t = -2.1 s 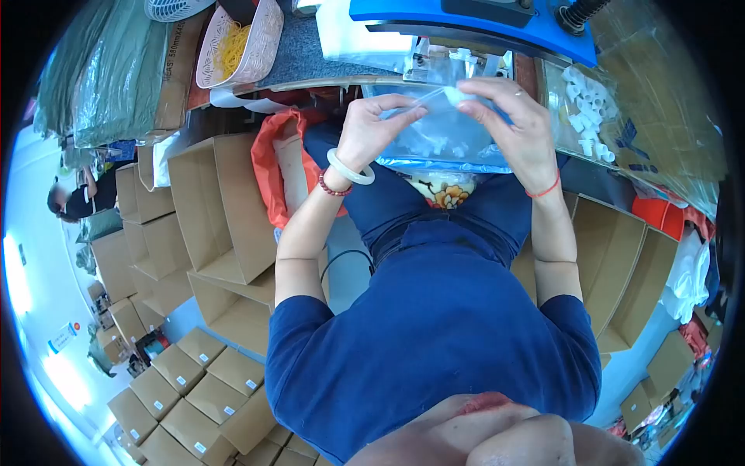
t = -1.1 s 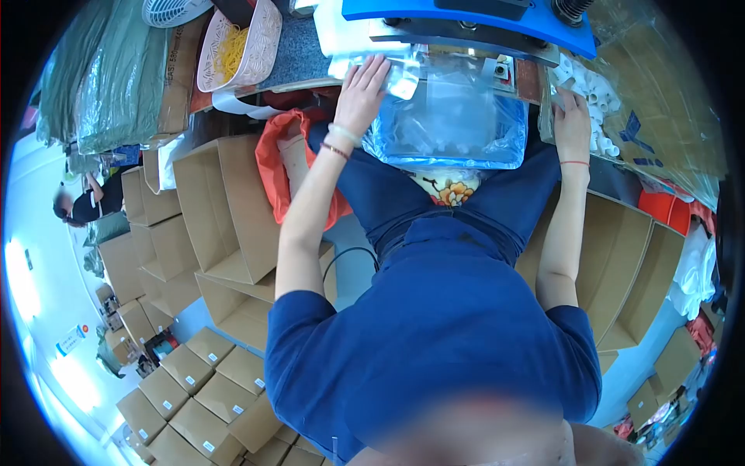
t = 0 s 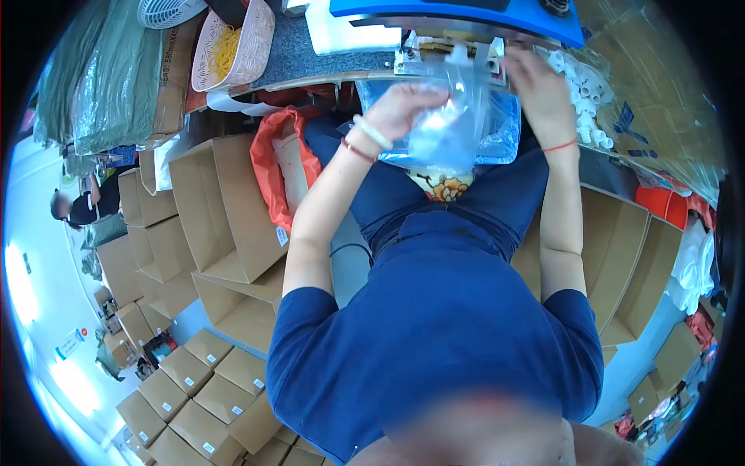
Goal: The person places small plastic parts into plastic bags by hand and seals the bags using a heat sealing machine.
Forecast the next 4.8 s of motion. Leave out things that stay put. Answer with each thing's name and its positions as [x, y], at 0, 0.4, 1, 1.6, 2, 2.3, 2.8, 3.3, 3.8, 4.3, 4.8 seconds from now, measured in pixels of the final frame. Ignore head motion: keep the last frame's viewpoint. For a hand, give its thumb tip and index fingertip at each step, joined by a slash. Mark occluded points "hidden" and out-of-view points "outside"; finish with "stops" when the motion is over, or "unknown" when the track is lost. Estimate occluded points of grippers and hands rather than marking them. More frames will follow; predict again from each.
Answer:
clear plastic pouch: [449, 116] [449, 95] [449, 95] hidden hidden hidden hidden hidden hidden hidden hidden
clear plastic pouch: hidden hidden [362, 67] [426, 92] [447, 126] [454, 93] [450, 94] hidden hidden hidden hidden
clear plastic pouch: hidden hidden hidden hidden hidden hidden [362, 55] [420, 92] [450, 103] stops
white plastic spout: hidden hidden hidden [485, 76] [461, 95] hidden hidden hidden hidden hidden hidden
white plastic spout: hidden hidden hidden hidden hidden hidden hidden [461, 74] [456, 48] hidden hidden
left hand: [440, 94]/[451, 92] [402, 62]/[403, 58] [365, 81]/[367, 65] [420, 100]/[419, 94] [437, 127]/[444, 126] [446, 74]/[456, 77] [385, 78]/[380, 53] [411, 102]/[408, 95] [438, 79]/[449, 80] [381, 42]/[369, 19] [378, 77]/[360, 47]
right hand: [508, 64]/[510, 53] [547, 68]/[548, 56] [553, 72]/[558, 62] [486, 88]/[487, 67] [467, 104]/[463, 86] [547, 81]/[546, 67] [555, 77]/[554, 60] [458, 90]/[462, 65] [518, 62]/[527, 54] [547, 68]/[547, 57] [561, 72]/[568, 63]

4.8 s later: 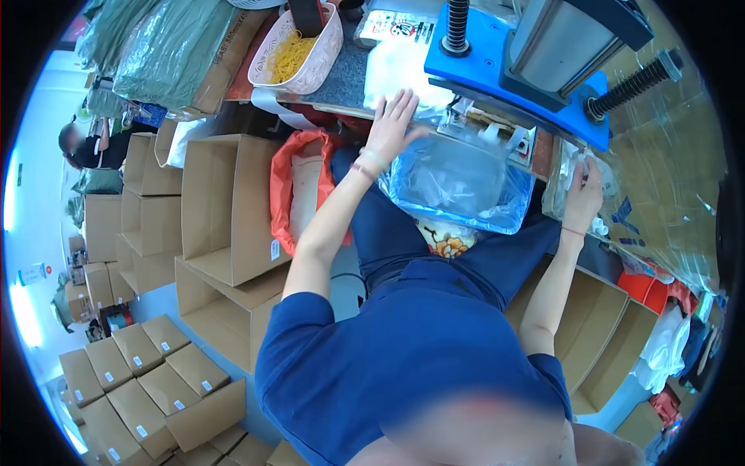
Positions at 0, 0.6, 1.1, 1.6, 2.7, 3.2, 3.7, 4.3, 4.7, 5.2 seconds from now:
clear plastic pouch: [407, 96] [460, 160] [475, 177] [483, 163] hidden hidden hidden hidden hidden hidden
clear plastic pouch: hidden hidden hidden hidden hidden hidden [458, 147] [483, 163] [483, 167] hidden
white plastic spout: hidden [511, 156] [497, 127] hidden hidden hidden hidden hidden hidden hidden
left hand: [423, 131]/[417, 99] [454, 168]/[456, 161] [472, 158]/[480, 160] [433, 98]/[426, 75] [470, 159]/[476, 160] [429, 107]/[420, 85] [443, 159]/[444, 149] [480, 142]/[487, 144] [427, 92]/[422, 81] [437, 150]/[434, 141]
right hand: [579, 164]/[587, 157] [513, 168]/[518, 152] [538, 151]/[542, 140] [573, 165]/[580, 156] [525, 153]/[529, 144] [569, 156]/[575, 145] [501, 165]/[507, 147] [579, 169]/[585, 163] [572, 171]/[576, 161] [502, 186]/[505, 173]

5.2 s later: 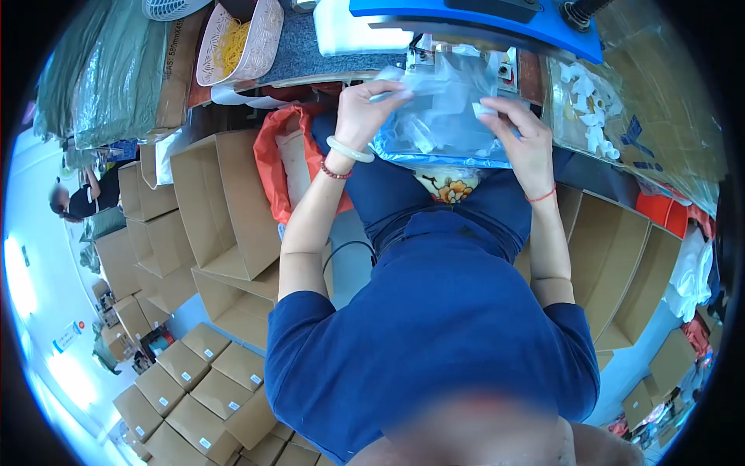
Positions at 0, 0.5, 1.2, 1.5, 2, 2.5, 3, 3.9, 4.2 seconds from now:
clear plastic pouch: [419, 87] [459, 123] [462, 100] [462, 100] hidden hidden hidden hidden hidden
clear plastic pouch: hidden hidden [372, 62] [397, 78] [452, 131] [462, 100] [462, 100] hidden hidden
clear plastic pouch: hidden hidden hidden hidden hidden hidden [385, 72] [465, 103] [464, 98]
white plastic spout: [483, 111] [482, 88] hidden hidden hidden hidden hidden hidden hidden
white plastic spout: hidden hidden hidden [501, 106] [473, 103] hidden hidden hidden hidden
left hand: [405, 95]/[401, 87] [454, 128]/[459, 130] [390, 78]/[387, 64] [387, 93]/[383, 85] [449, 134]/[453, 134] [419, 71]/[417, 64] [379, 87]/[377, 78] [457, 76]/[465, 77] [391, 48]/[371, 21]
right hand: [487, 121]/[487, 105] [485, 91]/[482, 78] [578, 85]/[586, 78] [504, 112]/[506, 95] [479, 107]/[477, 91] [563, 74]/[564, 63] [559, 102]/[557, 87] [558, 77]/[560, 65] [568, 74]/[571, 61]

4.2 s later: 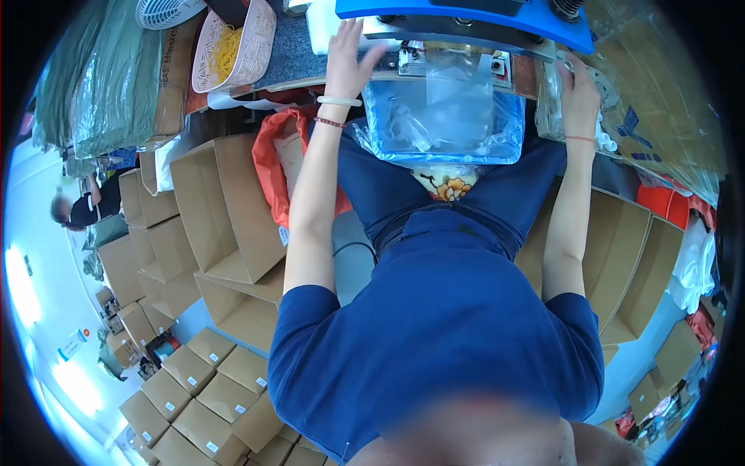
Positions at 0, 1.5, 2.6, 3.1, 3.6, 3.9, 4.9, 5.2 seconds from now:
clear plastic pouch: hidden hidden hidden [361, 47] [426, 91] [447, 130] [455, 103] hidden
clear plastic pouch: hidden hidden hidden hidden hidden hidden [398, 74] [424, 99]
white plastic spout: hidden hidden hidden hidden [472, 84] [466, 104] hidden hidden
white plastic spout: hidden hidden hidden hidden hidden hidden [491, 104] [466, 83]
left hand: [383, 48]/[362, 22] [386, 51]/[366, 22] [447, 84]/[455, 86] [386, 65]/[374, 41] [419, 108]/[417, 100] [440, 129]/[444, 127] [379, 83]/[376, 80] [424, 109]/[424, 102]
right hand: [561, 67]/[564, 54] [556, 83]/[565, 75] [534, 67]/[539, 54] [561, 67]/[562, 57] [473, 99]/[476, 73] [473, 107]/[468, 90] [494, 110]/[499, 94] [467, 94]/[471, 75]

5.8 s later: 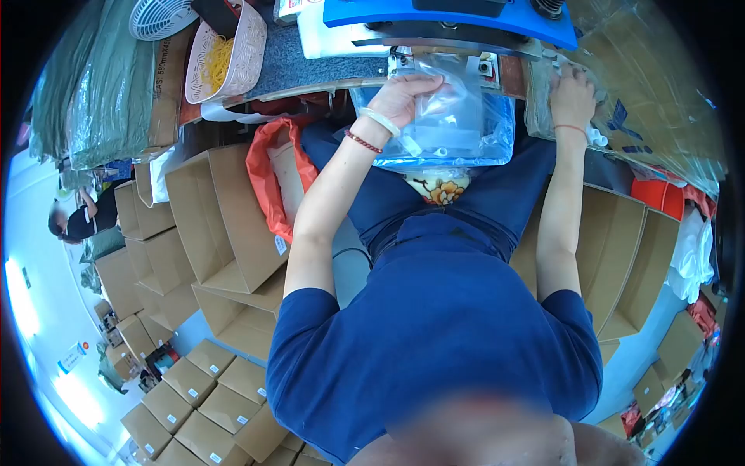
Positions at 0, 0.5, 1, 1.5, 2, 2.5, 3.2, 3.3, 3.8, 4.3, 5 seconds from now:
clear plastic pouch: hidden [350, 68] [422, 112] [447, 101] [443, 97] hidden hidden hidden hidden hidden hidden
clear plastic pouch: hidden hidden hidden hidden [367, 74] [408, 87] [446, 105] [447, 99] [445, 99] hidden hidden
clear plastic pouch: hidden hidden hidden hidden hidden hidden hidden hidden [359, 69] [418, 95] [446, 100]
white plastic spout: hidden [554, 82] [454, 96] hidden hidden hidden hidden hidden hidden hidden hidden
white plastic spout: hidden hidden hidden hidden hidden [478, 103] [453, 52] hidden hidden hidden hidden
white plastic spout: hidden hidden hidden hidden hidden hidden hidden hidden hidden [468, 98] [446, 51]
left hand: [437, 83]/[445, 80] [357, 83]/[357, 75] [419, 114]/[418, 107] [434, 77]/[443, 76] [377, 90]/[375, 69] [401, 99]/[395, 89] [442, 88]/[450, 90] [442, 81]/[449, 83] [377, 79]/[374, 63] [404, 107]/[402, 100] [438, 76]/[447, 74]
right hand: [554, 72]/[560, 64] [553, 85]/[556, 72] [463, 101]/[463, 79] [547, 62]/[550, 57] [543, 71]/[548, 62] [492, 107]/[492, 92] [521, 68]/[525, 52] [552, 69]/[557, 60] [548, 76]/[556, 67] [471, 105]/[473, 89] [543, 75]/[541, 64]

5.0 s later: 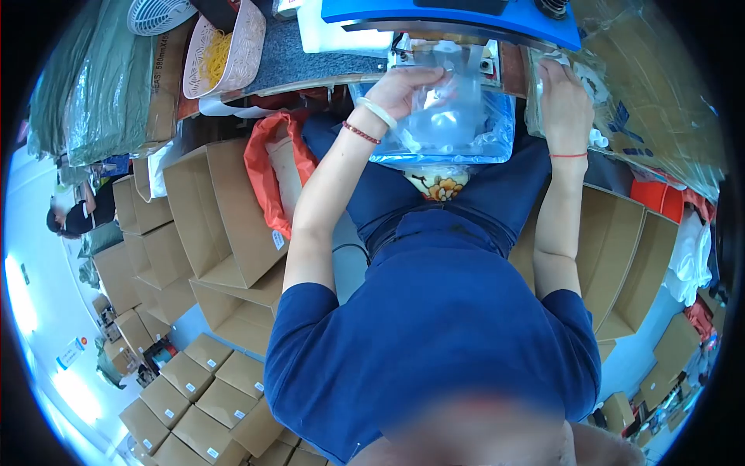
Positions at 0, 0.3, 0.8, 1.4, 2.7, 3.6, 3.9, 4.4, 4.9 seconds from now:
clear plastic pouch: hidden hidden [384, 74] [444, 120] hidden hidden hidden hidden hidden
clear plastic pouch: hidden hidden hidden hidden [425, 116] [444, 99] stops
white plastic spout: hidden hidden [472, 103] [461, 74] hidden hidden hidden hidden hidden
white plastic spout: hidden hidden hidden hidden [453, 92] hidden hidden [444, 48] [446, 48]
left hand: [438, 73]/[447, 72] [403, 62]/[404, 62] [376, 87]/[371, 81] [434, 110]/[442, 112] [423, 115]/[423, 109] [436, 83]/[445, 83] stops
right hand: [545, 74]/[543, 63] [544, 65]/[546, 58] [477, 112]/[475, 93] [476, 82]/[474, 70] [462, 100]/[458, 80] [552, 65]/[560, 56] stops

